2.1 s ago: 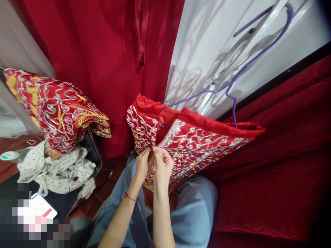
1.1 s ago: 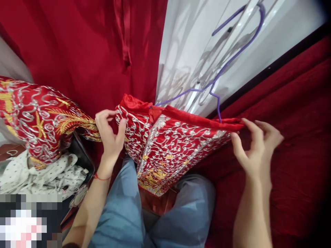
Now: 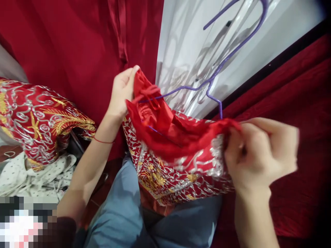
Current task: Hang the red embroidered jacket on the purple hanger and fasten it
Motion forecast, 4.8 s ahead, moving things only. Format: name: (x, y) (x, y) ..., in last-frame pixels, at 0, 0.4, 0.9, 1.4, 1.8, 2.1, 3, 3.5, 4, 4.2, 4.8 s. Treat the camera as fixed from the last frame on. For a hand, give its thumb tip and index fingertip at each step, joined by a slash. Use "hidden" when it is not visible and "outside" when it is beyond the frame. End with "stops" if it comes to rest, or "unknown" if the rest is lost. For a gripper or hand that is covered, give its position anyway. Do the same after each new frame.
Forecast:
red skirt with silver embroidery: (173, 162) (169, 148) (170, 140) (175, 140) (177, 142) (180, 141) (178, 150) (178, 155) (182, 152) (182, 151) (178, 146)
left hand: (137, 64)/(137, 83) (131, 79)/(128, 94) (116, 113)/(118, 107) (142, 143)/(143, 142) (141, 145)/(146, 144) (143, 144)/(144, 146) (129, 94)/(130, 102) (161, 104)/(158, 106) (137, 151)/(139, 152) (136, 149)/(141, 155) (133, 171)/(137, 195)
right hand: (233, 131)/(229, 128) (220, 135)/(225, 128) (147, 136)/(147, 139) (143, 139)/(141, 148) (143, 125)/(139, 132) (147, 122)/(141, 125) (261, 166)/(258, 166) unknown

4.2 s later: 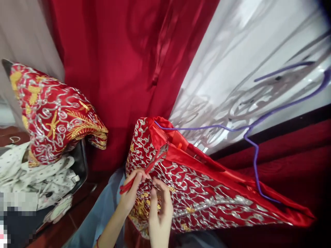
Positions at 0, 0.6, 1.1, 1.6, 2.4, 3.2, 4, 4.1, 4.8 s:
red skirt with silver embroidery: (194, 189) (191, 183) (190, 184) (187, 183) (185, 188) (190, 181) (191, 181) stops
left hand: (141, 172)/(145, 179) (133, 201)/(129, 235) (145, 185)/(146, 182) (146, 184)/(152, 186) (145, 189)/(149, 191) (131, 175)/(138, 182) (145, 184)/(150, 186) (137, 175)/(148, 182) (143, 190)/(140, 191)
right hand: (155, 189)/(154, 180) (149, 182)/(144, 182) (145, 187)/(142, 185) (145, 192)/(139, 190) (144, 196)/(140, 188) (138, 196)/(134, 198) (145, 191)/(144, 195) (147, 187)/(146, 193) (161, 178)/(154, 184)

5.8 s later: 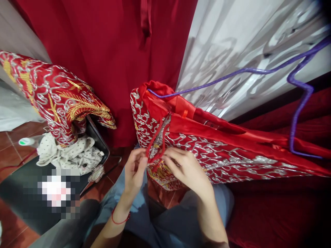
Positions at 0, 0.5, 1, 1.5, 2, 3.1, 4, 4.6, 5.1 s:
red skirt with silver embroidery: (204, 148) (201, 147) (224, 148) (198, 147) (202, 158) (227, 167) (204, 170) (204, 169) (224, 161)
left hand: (146, 156)/(146, 152) (132, 148)/(129, 137) (167, 128)/(166, 123) (167, 97)/(165, 99) (147, 116)/(149, 120) (176, 159)/(172, 145) (142, 112)/(139, 109) (154, 123)/(146, 110) (178, 125)/(172, 121)
right hand: (166, 156)/(160, 158) (198, 157)/(198, 151) (179, 129)/(172, 125) (207, 117)/(196, 120) (191, 127)/(187, 127) (180, 149)/(172, 143) (213, 130)/(211, 122) (216, 130)/(225, 119) (180, 135)/(179, 129)

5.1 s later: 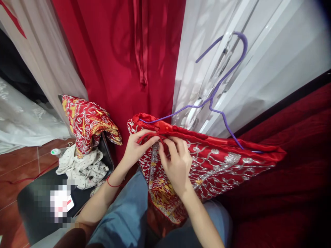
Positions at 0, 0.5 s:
red skirt with silver embroidery: (194, 165) (201, 165)
left hand: (160, 137)/(158, 135) (158, 135)/(157, 142)
right hand: (163, 145)/(162, 141) (172, 146)/(174, 144)

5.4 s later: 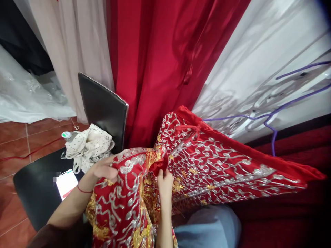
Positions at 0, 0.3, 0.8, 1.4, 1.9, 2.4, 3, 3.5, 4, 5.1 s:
red jacket with gold embroidery: (127, 200) (136, 192) (134, 201) (127, 191) (120, 195) (104, 148) (145, 128) (145, 129) (156, 128) (175, 144)
right hand: (162, 169)/(159, 171) (178, 171)/(174, 170) (167, 178)/(170, 169) (163, 166)/(160, 168) (153, 164)/(147, 158) (137, 112)/(129, 112) (206, 87)/(204, 85) (237, 107)/(229, 102) (215, 116)/(216, 117) (270, 147)/(253, 139)

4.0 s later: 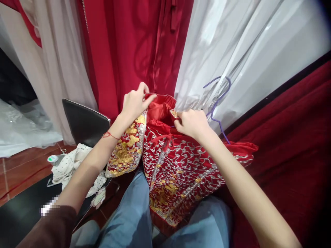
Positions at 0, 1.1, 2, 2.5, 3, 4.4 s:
red jacket with gold embroidery: (134, 134) (149, 144) (144, 148) (132, 154) (143, 160) (136, 167)
left hand: (154, 94)/(148, 91) (194, 107)/(188, 109) (165, 121)/(168, 108) (139, 107)/(140, 104) (180, 126)/(179, 117) (161, 124)/(158, 120)
right hand: (177, 117)/(180, 118) (210, 133)/(206, 130) (228, 136)/(226, 142) (225, 141)/(227, 149) (211, 139)/(209, 144) (220, 164)/(224, 166)

